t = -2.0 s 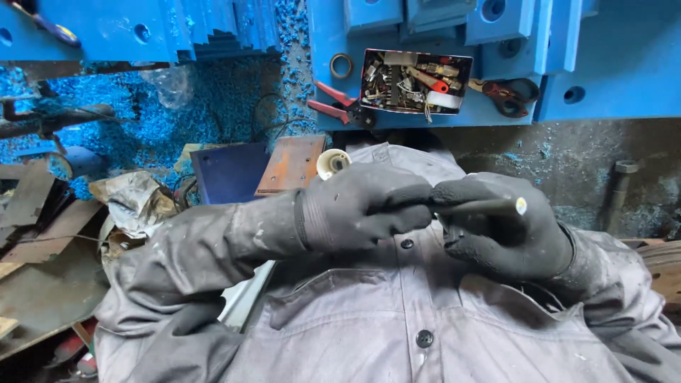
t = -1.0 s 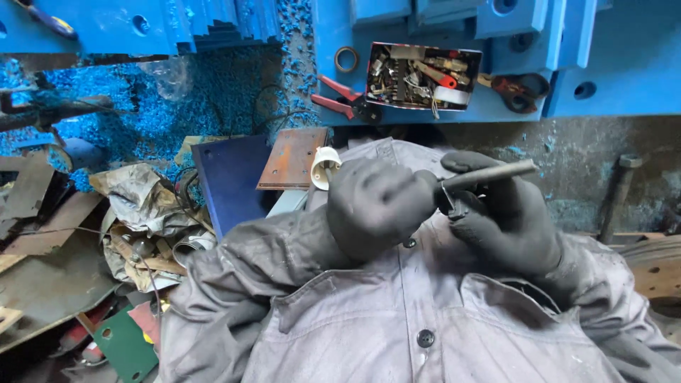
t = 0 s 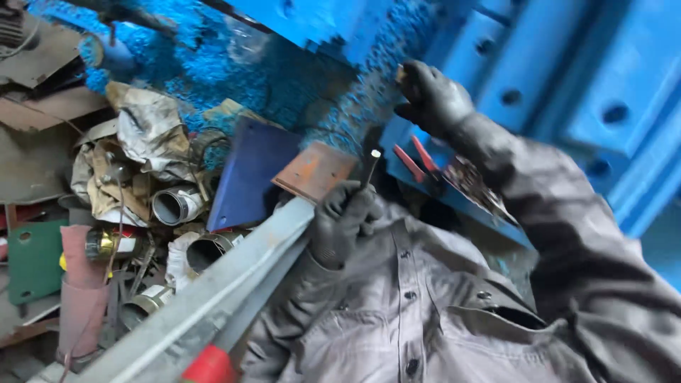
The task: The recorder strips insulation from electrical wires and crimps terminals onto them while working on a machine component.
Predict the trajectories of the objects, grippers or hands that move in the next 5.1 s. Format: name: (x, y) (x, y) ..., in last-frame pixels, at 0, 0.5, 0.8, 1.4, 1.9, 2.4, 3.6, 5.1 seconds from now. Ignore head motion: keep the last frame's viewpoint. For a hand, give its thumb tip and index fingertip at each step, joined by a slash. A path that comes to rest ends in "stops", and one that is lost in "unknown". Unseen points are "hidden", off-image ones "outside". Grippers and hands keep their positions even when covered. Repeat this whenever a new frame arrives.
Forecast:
dark grey three-core cable: (369, 173) (267, 105) (282, 61) (463, 211) (482, 264) (561, 237) (552, 257) (501, 289)
red and black utility knife: (402, 74) outside outside stops
left hand: (363, 193)/(368, 193) (268, 119)/(278, 133) (278, 88)/(288, 91) (444, 219)/(450, 212) (465, 273)/(471, 270) (519, 215)/(542, 211) (554, 279)/(576, 248) (503, 288)/(503, 290)
right hand: (398, 110)/(405, 64) outside outside (480, 223)/(463, 206) (503, 274)/(468, 276) (590, 300)/(601, 293) (581, 256)/(536, 246) (521, 248)/(494, 258)

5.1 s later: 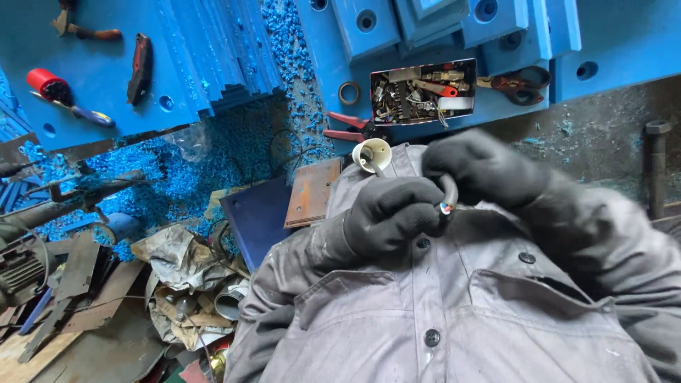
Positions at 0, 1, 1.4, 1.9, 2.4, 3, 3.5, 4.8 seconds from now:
dark grey three-core cable: (448, 202) (437, 185) (438, 193) (432, 173) (451, 270) (359, 220) (380, 201) (412, 136)
white plastic plug housing: (372, 155) (332, 161) (342, 169) (329, 167) (343, 175) (374, 191) (327, 207) (316, 234)
left hand: (430, 208)/(440, 206) (423, 189)/(413, 190) (429, 210)/(450, 184) (431, 181)/(431, 166) (442, 281)/(424, 271) (450, 312)/(438, 294) (374, 221)/(392, 199) (405, 155)/(409, 146)
right hand: (446, 150)/(439, 174) (458, 205)/(455, 155) (464, 177)/(448, 164) (444, 167)/(455, 158) (486, 288)/(488, 254) (494, 262)/(502, 230) (601, 161)/(605, 133) (449, 126)/(452, 121)

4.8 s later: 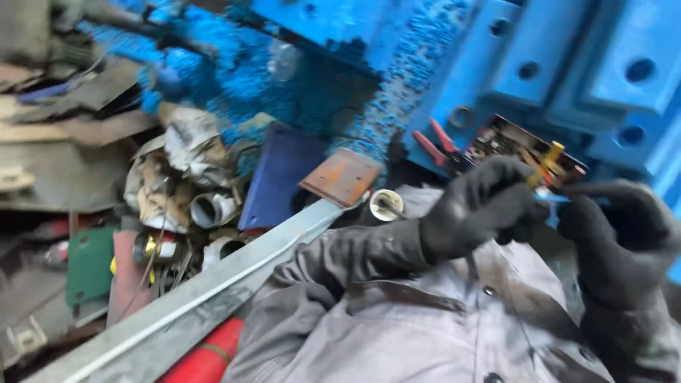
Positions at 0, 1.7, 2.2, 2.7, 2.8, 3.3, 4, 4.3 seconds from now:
dark grey three-core cable: (535, 186) (568, 189) (525, 191) outside (645, 185) (579, 197) (530, 136) (540, 146)
white plastic plug housing: (386, 204) (477, 179) (655, 210) (614, 170) (571, 128) (529, 159) hidden hidden
left hand: (523, 196)/(527, 191) (510, 103)/(514, 27) (452, 188)/(456, 178) (413, 105)/(421, 103) (392, 42)/(395, 41) (396, 116)/(399, 110) (557, 141)/(564, 141) (547, 150)/(546, 148)
right hand: (575, 200)/(578, 198) (488, 206)/(478, 196) unknown

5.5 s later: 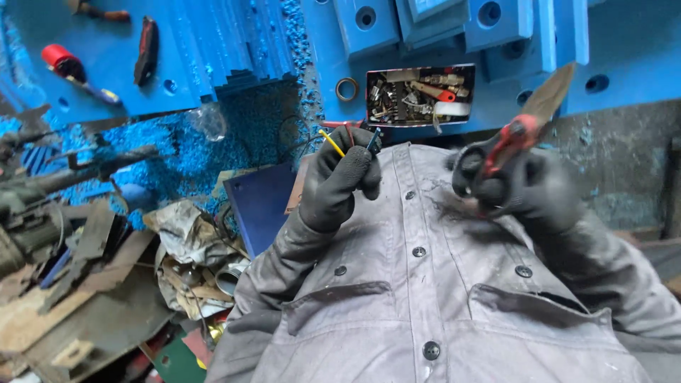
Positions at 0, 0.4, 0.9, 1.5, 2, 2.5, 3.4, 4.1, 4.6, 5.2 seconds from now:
dark grey three-core cable: (348, 154) (294, 149) (357, 169) (364, 180) (319, 186) (316, 155) (320, 159) (318, 190) (322, 199) (325, 192)
red and grey electrician's scissors: (514, 138) (447, 133) (307, 165) (310, 169) (312, 169) (310, 176) (312, 184) (310, 190) (316, 178) (320, 190)
white plastic plug housing: hidden hidden (309, 139) (313, 141) (311, 142) (311, 143) (316, 153) (331, 150) (340, 152) (334, 152)
left hand: (360, 150)/(371, 143) (302, 146)/(317, 143) (339, 175)/(347, 160) (342, 194)/(350, 177) (338, 190)/(346, 180) (341, 199)/(351, 185) (341, 196)/(358, 191) (365, 206)/(375, 191) (348, 201)/(356, 192) (363, 211)/(371, 199)
right hand: (485, 189)/(484, 161) (398, 190)/(427, 129) (342, 200)/(350, 135) (347, 211)/(356, 152) (347, 209)/(357, 156) (348, 206)/(366, 161) (352, 215)/(370, 171) (355, 217)/(381, 175) (358, 208)/(385, 175) (362, 221)/(389, 184)

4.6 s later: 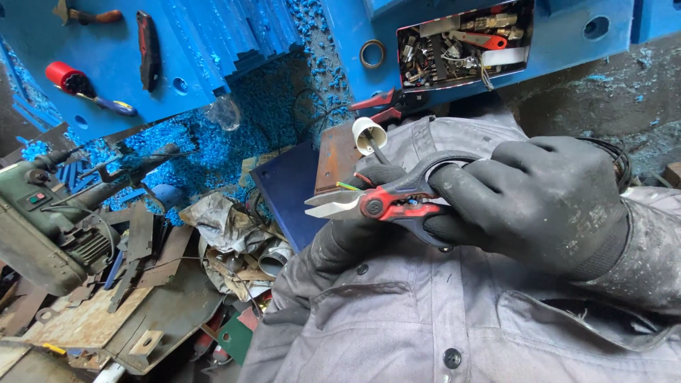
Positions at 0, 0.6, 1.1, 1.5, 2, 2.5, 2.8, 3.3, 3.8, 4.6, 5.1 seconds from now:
dark grey three-core cable: (356, 188) (365, 187) (385, 173) (392, 180) (395, 187) (403, 188) (401, 188) (401, 190) (404, 190) (406, 197) (407, 195)
red and grey electrician's scissors: (380, 205) (384, 210) (391, 216) (403, 226) (417, 233) (412, 230) (418, 233) (412, 226) (415, 228) (412, 227) (427, 226)
white plastic plug housing: (369, 135) (368, 141) (373, 145) (376, 146) (375, 146) (383, 147) (380, 146) (381, 146) (382, 142) stops
left hand: (385, 187)/(391, 176) (409, 203)/(415, 187) (408, 227)/(414, 213) (410, 236)/(418, 222) (423, 241)/(432, 222) (422, 239)/(418, 219) (420, 243)/(422, 225) (414, 248)/(411, 227) (424, 250)/(419, 220) (420, 258)/(421, 238) (437, 252)/(445, 233)
right hand: (425, 223)/(452, 180) (429, 235)/(454, 187) (440, 243)/(473, 206) (446, 246)/(479, 206) (462, 244)/(471, 206) (461, 246)/(476, 209) (466, 245)/(469, 202) (461, 256)/(495, 222) (468, 253)/(488, 215) (489, 246)/(491, 216) (474, 251)/(497, 216)

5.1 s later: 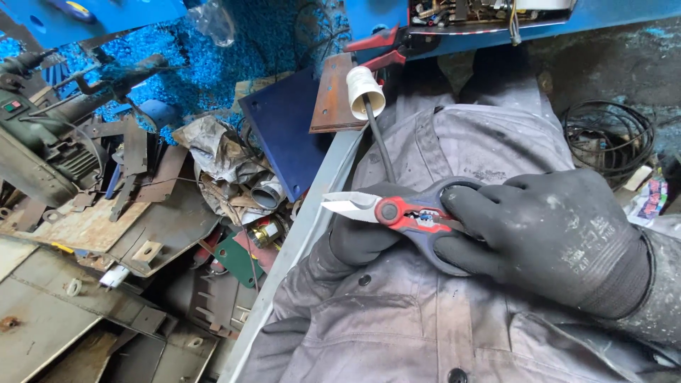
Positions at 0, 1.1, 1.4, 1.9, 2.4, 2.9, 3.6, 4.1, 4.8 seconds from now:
dark grey three-core cable: (387, 165) (389, 239) (401, 244) (399, 216) (386, 160) (385, 238) (430, 220) (436, 272) (315, 147)
red and grey electrician's scissors: (395, 213) (417, 200) (431, 201) (449, 186) (415, 222) (421, 192) (463, 205) (517, 285) outside
white plastic plug housing: (365, 93) (357, 118) (355, 121) (348, 121) (367, 104) (372, 131) (350, 124) (330, 151) (271, 152)
left hand: (407, 233)/(420, 213) (462, 283)/(452, 213) (468, 284)/(458, 230) (432, 223)/(433, 224) (427, 241)/(441, 215) (485, 275)/(496, 210) (446, 229)/(459, 204) (440, 301)/(446, 292) (315, 197)/(336, 164)
right hand: (439, 250)/(475, 214) (454, 233)/(447, 199) (455, 241)/(440, 203) (459, 259)/(437, 212) (460, 245)/(483, 214) (459, 222)/(468, 193) (539, 238)/(486, 127) (473, 306)/(472, 271) (535, 256)/(542, 207)

